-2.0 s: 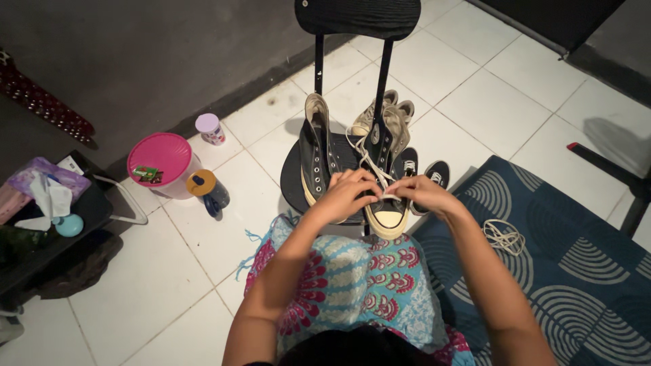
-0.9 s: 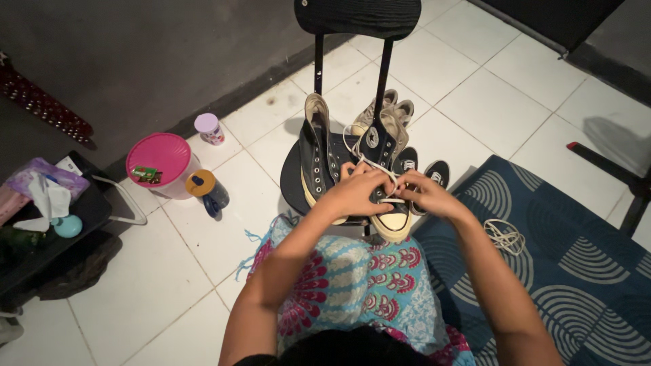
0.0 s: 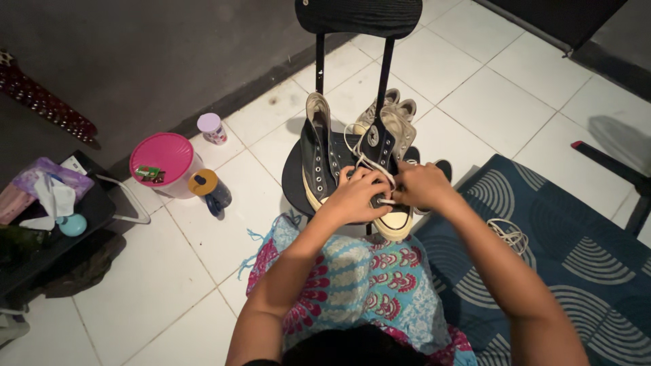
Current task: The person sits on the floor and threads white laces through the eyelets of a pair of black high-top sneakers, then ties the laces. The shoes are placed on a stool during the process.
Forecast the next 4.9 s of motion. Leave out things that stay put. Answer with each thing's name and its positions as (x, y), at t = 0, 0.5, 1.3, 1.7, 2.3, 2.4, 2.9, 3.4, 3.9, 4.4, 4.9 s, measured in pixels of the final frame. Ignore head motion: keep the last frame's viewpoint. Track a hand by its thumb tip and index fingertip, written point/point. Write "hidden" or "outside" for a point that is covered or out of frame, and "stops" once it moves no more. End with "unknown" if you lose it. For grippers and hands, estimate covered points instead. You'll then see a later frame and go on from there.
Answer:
black high-top sneaker: (387, 171) (380, 171) (378, 166) (382, 168) (381, 172) (381, 172) (381, 172) (381, 172) (381, 172) (377, 159) (377, 155)
white shoelace: (376, 169) (372, 167) (370, 161) (384, 156) (386, 156) (390, 156) (399, 184) (402, 178) (379, 180) (370, 171) (370, 165)
left hand: (388, 213)/(383, 200) (396, 208)/(383, 193) (390, 205)/(378, 182) (382, 190)/(379, 174) (380, 129)/(385, 117) (391, 121)/(401, 97) (386, 151)/(376, 131) (411, 159)/(414, 142) (346, 170)/(339, 170) (391, 192)/(390, 187) (383, 188)/(382, 184)
right hand: (393, 197)/(398, 188) (390, 185)/(393, 181) (392, 168)/(391, 170) (404, 158)/(400, 165) (419, 145)/(407, 150) (432, 135)/(419, 139) (423, 161)/(413, 164) (442, 160)/(438, 161) (437, 174)/(447, 162) (395, 201)/(393, 186) (385, 195)/(387, 181)

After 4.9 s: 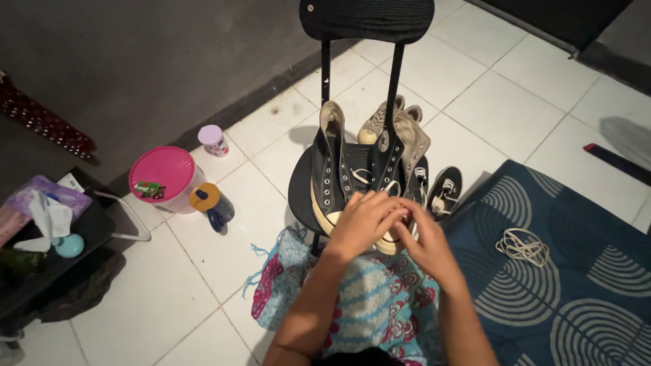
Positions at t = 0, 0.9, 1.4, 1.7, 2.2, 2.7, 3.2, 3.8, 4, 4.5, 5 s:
black high-top sneaker: (395, 179) (399, 194) (393, 188) (392, 185) (392, 187) stops
white shoelace: (384, 187) (404, 181) (399, 174) (392, 174) (391, 178) (391, 177) (389, 183) (400, 184) (404, 190) (383, 176) (378, 192)
left hand: (400, 212)/(398, 207) (435, 81)/(426, 55) (391, 212)/(371, 202) (383, 205)/(373, 205) (381, 207)/(374, 208) (378, 206)/(375, 204) (369, 195)/(367, 195) (390, 188)/(389, 176) (394, 206)/(392, 192) (327, 154)/(334, 147) (360, 182)/(366, 158)
right hand: (401, 219)/(404, 203) (412, 205)/(408, 205) (396, 210)/(396, 205) (392, 202)/(393, 200) (389, 202)/(389, 200) (389, 202)/(391, 201) (388, 209)/(388, 199) (387, 200)/(385, 192) (424, 193)/(408, 196) (422, 199)/(417, 187) (391, 214)/(395, 208)

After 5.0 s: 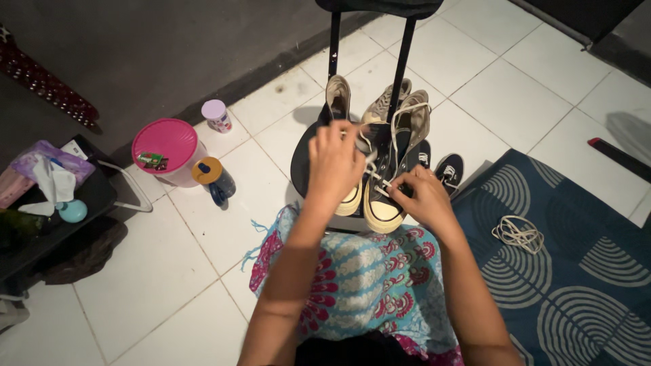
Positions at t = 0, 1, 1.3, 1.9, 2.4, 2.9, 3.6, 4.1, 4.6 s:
black high-top sneaker: (395, 166) (396, 168) (394, 166) (393, 166) (398, 166) (456, 158) (551, 272) (543, 281) (541, 273)
white shoelace: (378, 168) (385, 163) (378, 161) (381, 161) (394, 151) (474, 146) (602, 259) (615, 252) (615, 252)
left hand: (361, 155)/(367, 131) (369, 184)/(371, 180) (364, 177)/(367, 179) (367, 180)/(368, 177) (381, 179)/(372, 159) (437, 167)/(436, 144) (529, 271)/(537, 258) (520, 274)/(526, 267) (525, 283)/(523, 263)
right hand: (390, 190)/(394, 185) (391, 197)/(388, 187) (390, 193)/(393, 186) (390, 193)/(387, 185) (394, 182)/(421, 154) (457, 174)/(468, 165) (543, 289)/(564, 281) (526, 301)/(550, 297) (522, 282)/(546, 287)

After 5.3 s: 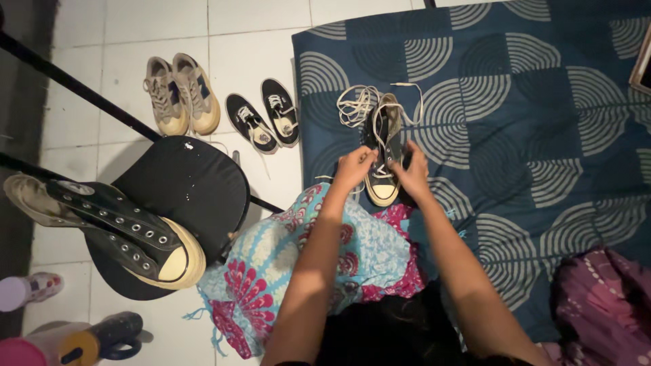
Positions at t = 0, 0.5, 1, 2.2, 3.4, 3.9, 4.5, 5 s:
white shoelace: (380, 153) (396, 144) (384, 173) (389, 167) (374, 155) (377, 159) (380, 169) (384, 158)
left hand: (378, 151)/(372, 158) (388, 163)/(381, 147) (390, 168)/(399, 166) (397, 158)/(401, 155) (360, 151)/(329, 121) (370, 160)/(363, 158) (384, 172)/(382, 170) (393, 175)/(388, 171)
right hand: (393, 164)/(405, 144) (436, 119)/(427, 133) (398, 163)/(391, 166) (399, 180)/(404, 160) (390, 148)/(391, 137) (396, 165)/(394, 163) (397, 171)/(403, 167) (398, 175)/(405, 166)

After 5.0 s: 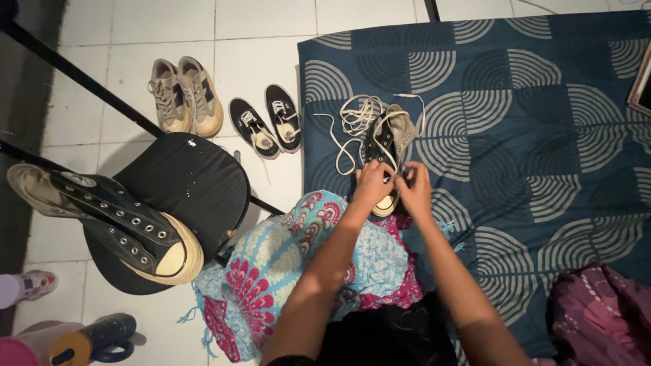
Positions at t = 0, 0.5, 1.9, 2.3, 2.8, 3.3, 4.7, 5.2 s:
white shoelace: (386, 158) (377, 154) (353, 163) (383, 179) (385, 178) (398, 173) (402, 168) (400, 173)
left hand: (393, 177)/(389, 173) (348, 127)/(360, 139) (387, 153)/(394, 154) (387, 173)/(387, 173) (389, 175)/(388, 173) (397, 180)/(395, 165) (390, 171)/(392, 153) (384, 190)/(386, 176)
right hand: (398, 177)/(405, 169) (396, 177)/(393, 180) (391, 193)/(386, 190) (395, 180)/(397, 179) (398, 179)/(396, 178) (408, 169)/(409, 170) (409, 168)/(406, 171) (395, 178)/(402, 175)

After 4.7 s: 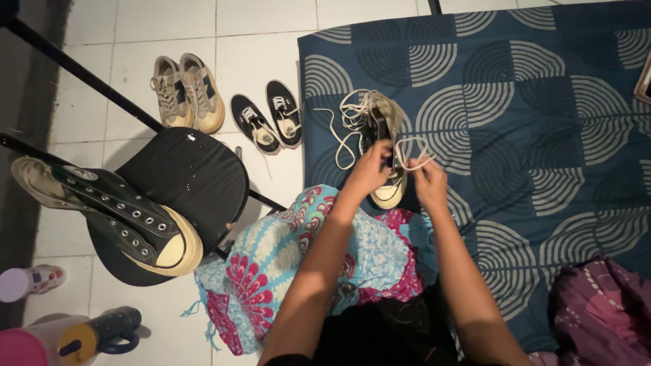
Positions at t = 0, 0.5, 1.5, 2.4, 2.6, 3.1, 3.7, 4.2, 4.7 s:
white shoelace: (405, 163) (403, 168) (401, 172) (408, 170) (401, 174) stops
left hand: (392, 166)/(394, 148) (387, 185)/(388, 171) (392, 172)/(388, 170) (387, 171)/(388, 170) (388, 173)/(390, 173) (391, 175)/(393, 173) (395, 174)/(393, 172) (397, 177)/(395, 173) (392, 166)/(389, 161)
right hand: (412, 163)/(409, 166) (398, 173)/(405, 170) (397, 175)/(405, 168) (410, 171)/(412, 174) (407, 170)/(405, 181) (410, 171)/(404, 179) (408, 174)/(408, 175) (406, 171)/(405, 173) (417, 166)/(412, 168)

